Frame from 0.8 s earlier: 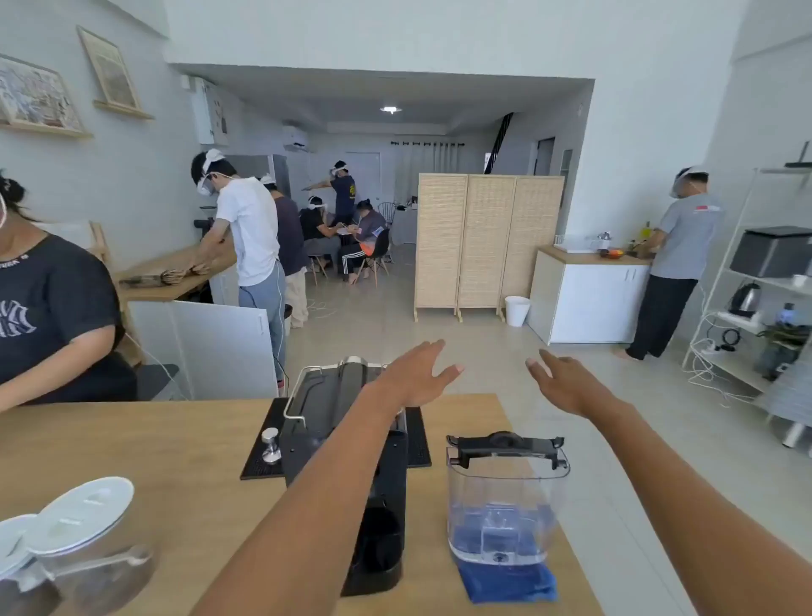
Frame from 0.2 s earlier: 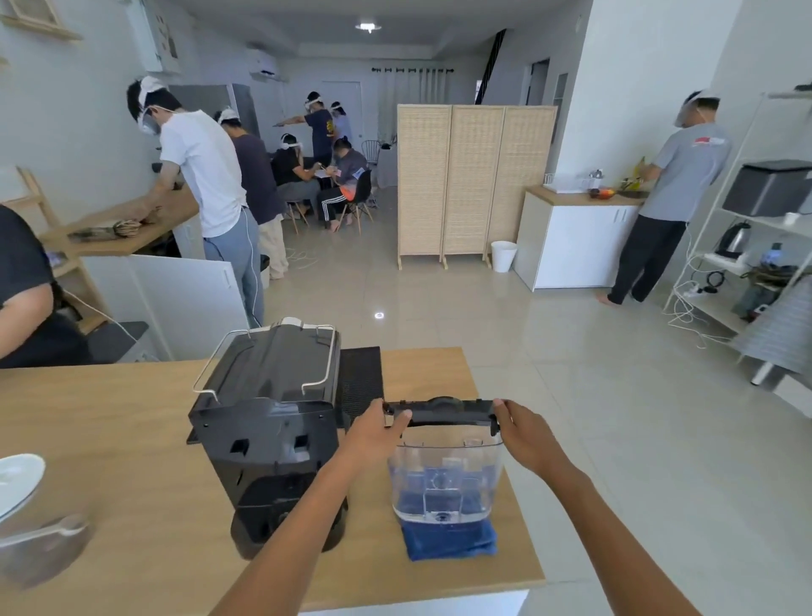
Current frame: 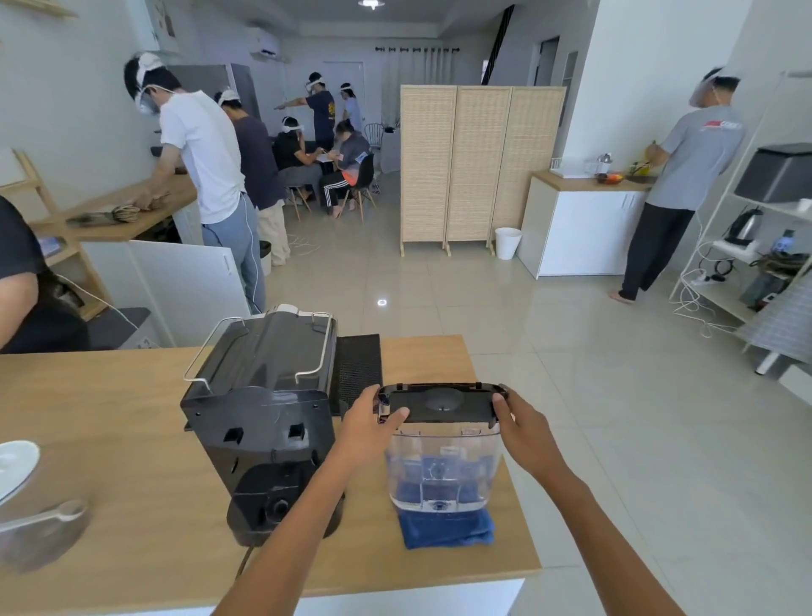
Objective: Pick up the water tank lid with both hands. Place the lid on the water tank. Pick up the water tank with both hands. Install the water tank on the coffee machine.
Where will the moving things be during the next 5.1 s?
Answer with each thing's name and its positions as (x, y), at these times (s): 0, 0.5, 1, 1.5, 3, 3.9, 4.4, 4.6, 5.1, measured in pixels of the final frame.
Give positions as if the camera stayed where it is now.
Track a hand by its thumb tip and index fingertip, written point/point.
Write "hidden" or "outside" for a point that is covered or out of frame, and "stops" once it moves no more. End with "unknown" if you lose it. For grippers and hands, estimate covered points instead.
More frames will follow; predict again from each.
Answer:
clear plastic water tank: (440, 462) (440, 462) (440, 462) (440, 462) (436, 456) (276, 475) (265, 473) (261, 476) (259, 477)
black water tank lid: (441, 404) (441, 410) (442, 408) (443, 411) (434, 400) (255, 411) (244, 415) (241, 415) (237, 419)
left hand: (405, 409)/(380, 384) (401, 418)/(379, 375) (403, 409)/(394, 373) (412, 418)/(404, 389) (412, 446)/(376, 380) (224, 465)/(184, 393) (217, 456)/(173, 395) (211, 452)/(173, 397) (205, 459)/(170, 403)
right hand: (500, 395)/(486, 393) (502, 410)/(506, 375) (494, 412)/(502, 373) (487, 425)/(489, 391) (463, 452)/(490, 380) (292, 472)/(326, 380) (273, 466)/(319, 385) (268, 463)/(318, 387) (266, 465)/(312, 391)

